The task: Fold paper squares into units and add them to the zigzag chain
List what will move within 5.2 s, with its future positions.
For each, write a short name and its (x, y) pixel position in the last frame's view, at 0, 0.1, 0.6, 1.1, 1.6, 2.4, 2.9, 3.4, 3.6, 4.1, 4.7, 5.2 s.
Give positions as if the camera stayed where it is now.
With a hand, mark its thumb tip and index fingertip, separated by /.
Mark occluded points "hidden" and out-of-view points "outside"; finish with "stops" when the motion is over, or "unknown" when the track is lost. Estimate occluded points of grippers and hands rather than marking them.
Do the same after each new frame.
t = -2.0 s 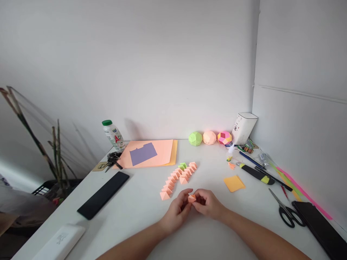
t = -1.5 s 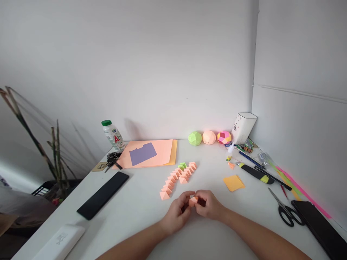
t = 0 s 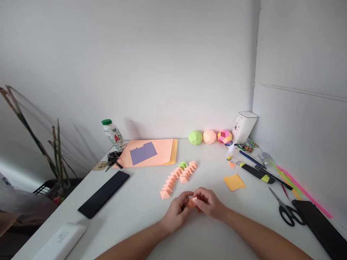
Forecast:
left hand: (191, 206)/(196, 197) (192, 204)/(195, 195) (192, 194)/(190, 203) (192, 193)/(191, 200) (192, 197)/(194, 195) (190, 200)/(192, 191) (192, 202)/(195, 194) (193, 205)/(197, 196) (193, 203)/(194, 194) (193, 204)/(195, 194) (190, 206)/(194, 195) (192, 198)/(194, 192)
right hand: (195, 200)/(195, 201) (194, 199)/(195, 199) (195, 203)/(196, 201) (195, 205)/(191, 206) (194, 200)/(194, 203) (194, 200)/(197, 202) (196, 205)/(196, 205) (199, 208)/(195, 207) (199, 205)/(200, 205) (194, 205)/(200, 207) (195, 204)/(202, 205) (195, 203)/(192, 195)

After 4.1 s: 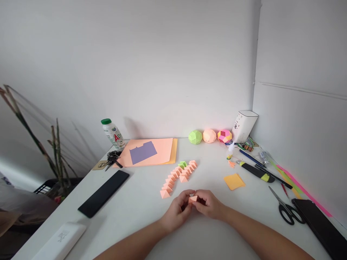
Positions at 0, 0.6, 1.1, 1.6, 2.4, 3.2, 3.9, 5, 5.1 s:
peach folded paper unit: (192, 199) (192, 198) (193, 195) (193, 198) (194, 199) (193, 198) (192, 197) (191, 192) (191, 193)
left hand: (193, 203)/(195, 193) (190, 205)/(194, 194) (192, 197)/(194, 191) (191, 193)/(194, 195) (191, 194)/(192, 198) (190, 194)/(191, 197) (191, 193)/(192, 200) (198, 217)/(201, 221) (200, 227)/(205, 230)
right hand: (194, 204)/(200, 206) (195, 203)/(202, 204) (195, 202)/(192, 194) (197, 202)/(192, 200) (193, 202)/(199, 203) (193, 201)/(200, 206) (193, 197)/(195, 206) (198, 191)/(195, 195) (197, 192)/(194, 196)

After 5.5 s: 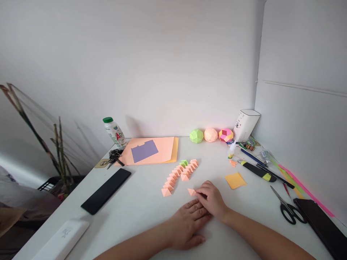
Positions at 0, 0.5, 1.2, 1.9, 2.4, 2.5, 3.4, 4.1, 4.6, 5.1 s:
peach folded paper unit: (191, 191) (190, 189) (186, 182) (187, 177) (185, 175) (186, 174) (180, 179) stops
left hand: (206, 242)/(215, 215) (206, 245)/(214, 215) (206, 251)/(213, 217) stops
right hand: (198, 191)/(195, 196) (197, 189)/(195, 193) (189, 181)/(189, 185) (188, 175)/(188, 175) (188, 173)/(188, 179) (188, 172)/(188, 178) (184, 182)/(182, 174) (230, 182)/(230, 185) (231, 185)/(231, 188) (235, 184)/(233, 188)

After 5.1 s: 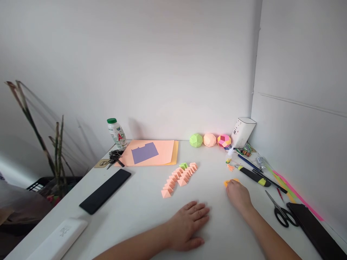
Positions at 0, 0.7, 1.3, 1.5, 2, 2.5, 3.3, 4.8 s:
orange paper square: (230, 183) (229, 184) (229, 187) (230, 187) (192, 200) (194, 205) (192, 207) (196, 198)
left hand: (204, 245)/(213, 218) (204, 245)/(213, 218) (204, 245)/(213, 218) (204, 241)/(213, 220) (195, 196)/(197, 202) (197, 198)/(197, 201) (195, 194)/(195, 208) (198, 198)/(199, 203)
right hand: (232, 188)/(230, 192) (230, 186)/(232, 192) (232, 186)/(234, 194) (235, 180)/(235, 187) (197, 208)/(192, 211) (202, 207)/(199, 197) (226, 176)/(225, 176) (199, 201)/(199, 209)

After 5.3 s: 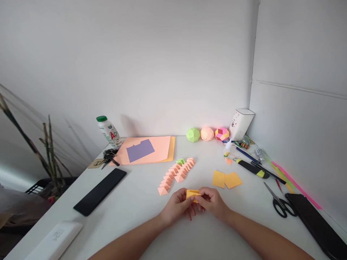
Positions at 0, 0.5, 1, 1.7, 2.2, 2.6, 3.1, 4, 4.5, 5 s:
left hand: (195, 195)/(194, 200) (195, 195)/(193, 201) (195, 194)/(192, 202) (193, 192)/(193, 202) (190, 189)/(192, 202) (195, 197)/(193, 204) (191, 189)/(193, 202) (198, 200)/(197, 210) (198, 201)/(195, 207) (195, 196)/(191, 205)
right hand: (196, 197)/(200, 203) (197, 196)/(198, 196) (197, 196)/(197, 199) (197, 195)/(198, 198) (197, 195)/(198, 199) (197, 195)/(198, 199) (197, 194)/(198, 198) (197, 194)/(198, 198) (198, 207)/(193, 192) (202, 196)/(199, 187)

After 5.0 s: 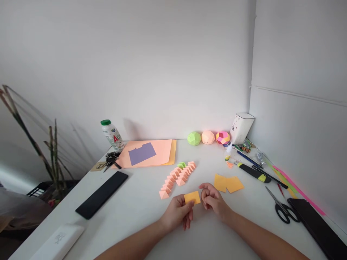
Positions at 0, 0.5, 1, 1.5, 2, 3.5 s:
left hand: (196, 199)/(192, 209) (198, 203)/(195, 208) (192, 194)/(189, 202) (192, 194)/(192, 199) (195, 201)/(193, 198) (195, 200)/(197, 203)
right hand: (203, 200)/(200, 190) (198, 204)/(194, 194) (200, 197)/(198, 192) (197, 199)/(196, 199) (197, 203)/(195, 198) (198, 200)/(200, 206)

